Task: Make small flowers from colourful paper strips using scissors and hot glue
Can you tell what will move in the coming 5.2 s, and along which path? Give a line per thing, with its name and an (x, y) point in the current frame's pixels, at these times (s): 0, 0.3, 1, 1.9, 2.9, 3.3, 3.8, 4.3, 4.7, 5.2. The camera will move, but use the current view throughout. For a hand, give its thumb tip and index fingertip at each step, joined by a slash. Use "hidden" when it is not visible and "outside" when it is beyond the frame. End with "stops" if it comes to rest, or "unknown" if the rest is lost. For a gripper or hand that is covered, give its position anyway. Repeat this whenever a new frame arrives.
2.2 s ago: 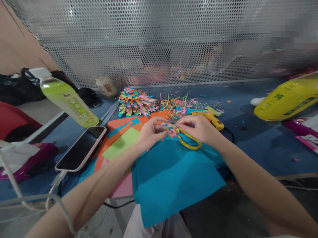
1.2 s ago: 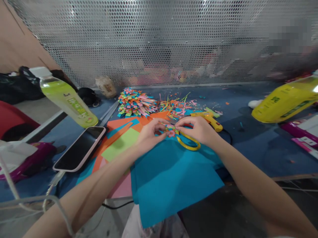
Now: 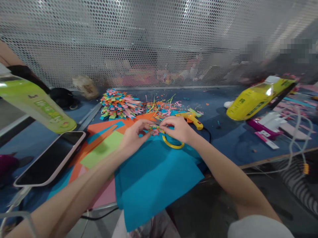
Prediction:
small green and pink paper flower: (155, 130) (155, 129) (155, 128) (156, 130) (156, 130) (156, 130) (156, 129) (156, 127) (159, 122) (154, 140)
left hand: (155, 132)/(153, 125) (155, 131)/(152, 118) (155, 130)/(150, 116) (155, 132)/(151, 114) (156, 132)/(151, 119) (156, 132)/(151, 118) (155, 132)/(151, 116) (149, 124)/(146, 113) (140, 118)/(136, 108) (136, 119)/(135, 113)
right hand: (161, 127)/(161, 130) (160, 127)/(160, 130) (160, 124)/(159, 128) (161, 128)/(161, 131) (162, 126)/(161, 130) (160, 131)/(160, 130) (159, 131)/(161, 131) (160, 130)/(162, 130) (162, 125)/(166, 126) (158, 142)/(158, 139)

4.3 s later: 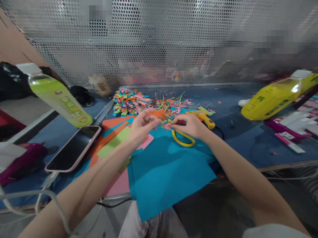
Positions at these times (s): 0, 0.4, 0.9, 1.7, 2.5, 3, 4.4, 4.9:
small green and pink paper flower: (166, 124) (170, 119) (165, 137) (168, 149) stops
yellow hot glue gun: (204, 117) (204, 117) (204, 117) (204, 117) (202, 115) (201, 114) hidden (193, 93)
left hand: (161, 121)/(157, 110) (152, 115)/(147, 105) (147, 116)/(147, 110) (136, 108)/(139, 102) (154, 124)/(156, 114) (154, 124)/(156, 112) (160, 123)/(158, 119) (159, 120)/(156, 120)
right hand: (170, 127)/(173, 127) (172, 122)/(176, 124) (169, 139)/(168, 136) (178, 116)/(178, 118) (187, 113)/(187, 114) (195, 115)/(200, 112) unknown

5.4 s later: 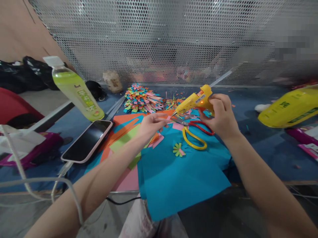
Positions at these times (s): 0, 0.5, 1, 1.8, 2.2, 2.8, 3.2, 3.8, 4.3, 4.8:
small green and pink paper flower: (178, 150) (178, 150) (178, 150) (178, 150) (178, 150) (178, 150) (178, 150) (178, 150) (178, 150) (180, 136)
yellow hot glue gun: (197, 100) (196, 101) (194, 102) (195, 102) (196, 101) (196, 102) (196, 101) (207, 108) (216, 115) (216, 115)
left hand: (171, 121)/(168, 117) (171, 123)/(168, 116) (171, 123)/(169, 117) (172, 122)/(167, 116) (171, 121)/(167, 116) (171, 122)/(167, 116) (175, 123)/(169, 116) (172, 126)/(171, 123) (167, 122)/(164, 110) (165, 121)/(164, 114)

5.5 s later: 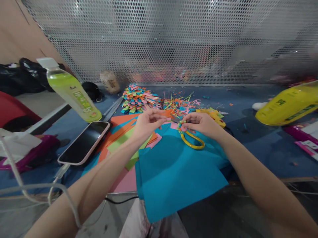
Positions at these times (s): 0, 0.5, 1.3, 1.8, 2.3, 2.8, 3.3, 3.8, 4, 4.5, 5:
small pink paper petal: (168, 120) (170, 121) (173, 126) (176, 127) (176, 127) hidden hidden hidden hidden hidden hidden
left hand: (169, 119)/(164, 114) (171, 121)/(168, 115) (174, 129)/(175, 120) (176, 127)/(175, 119) (176, 124)/(176, 119) (175, 119)/(175, 118) (176, 125)/(175, 118) (176, 125)/(171, 110) (177, 127)/(171, 111) (177, 126)/(173, 113) (178, 128)/(174, 114)

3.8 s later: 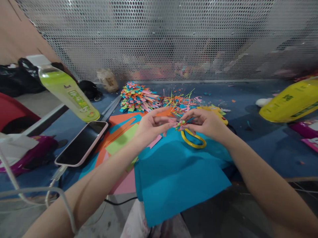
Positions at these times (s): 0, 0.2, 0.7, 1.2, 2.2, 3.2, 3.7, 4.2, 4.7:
small green and pink paper flower: (181, 125) (181, 124) (181, 126) (181, 125) (181, 124) (182, 119) (181, 130) (174, 123) (175, 123)
left hand: (176, 124)/(170, 109) (177, 126)/(171, 109) (177, 125)/(173, 111) (177, 127)/(173, 112) (175, 126)/(174, 112) (159, 123)/(161, 118) (180, 125)/(176, 134) (176, 120)/(170, 125) (177, 121)/(170, 126)
right hand: (184, 127)/(182, 120) (184, 126)/(182, 119) (183, 127)/(182, 121) (184, 127)/(182, 121) (183, 125)/(183, 120) (185, 124)/(184, 117) (186, 128)/(183, 127) stops

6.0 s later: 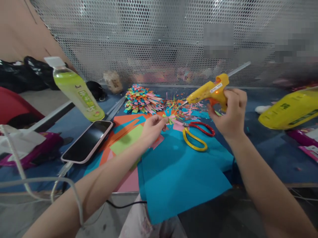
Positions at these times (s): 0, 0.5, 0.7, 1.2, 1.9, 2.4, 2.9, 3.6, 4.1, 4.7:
small green and pink paper flower: (169, 119) (167, 120) (167, 120) (167, 120) (167, 120) (166, 119) (166, 117) (176, 120) (178, 124) (181, 126)
yellow hot glue gun: (211, 91) (194, 101) (195, 102) (194, 102) (194, 103) (195, 103) (196, 100) (214, 115) stops
left hand: (170, 117)/(165, 124) (167, 117)/(163, 125) (168, 117)/(163, 125) (168, 117)/(164, 125) (167, 117)/(163, 124) (167, 117)/(162, 124) (164, 114)/(160, 122) (175, 118)/(170, 124) (178, 120)/(172, 126) (180, 125)/(174, 130)
right hand: (210, 106)/(218, 91) (202, 114)/(201, 99) (202, 114)/(200, 101) (203, 113)/(201, 100) (204, 113)/(201, 100) (204, 113)/(202, 99) (203, 112)/(204, 99) (192, 120)/(191, 121) (186, 133)/(186, 135) (184, 133)/(188, 136)

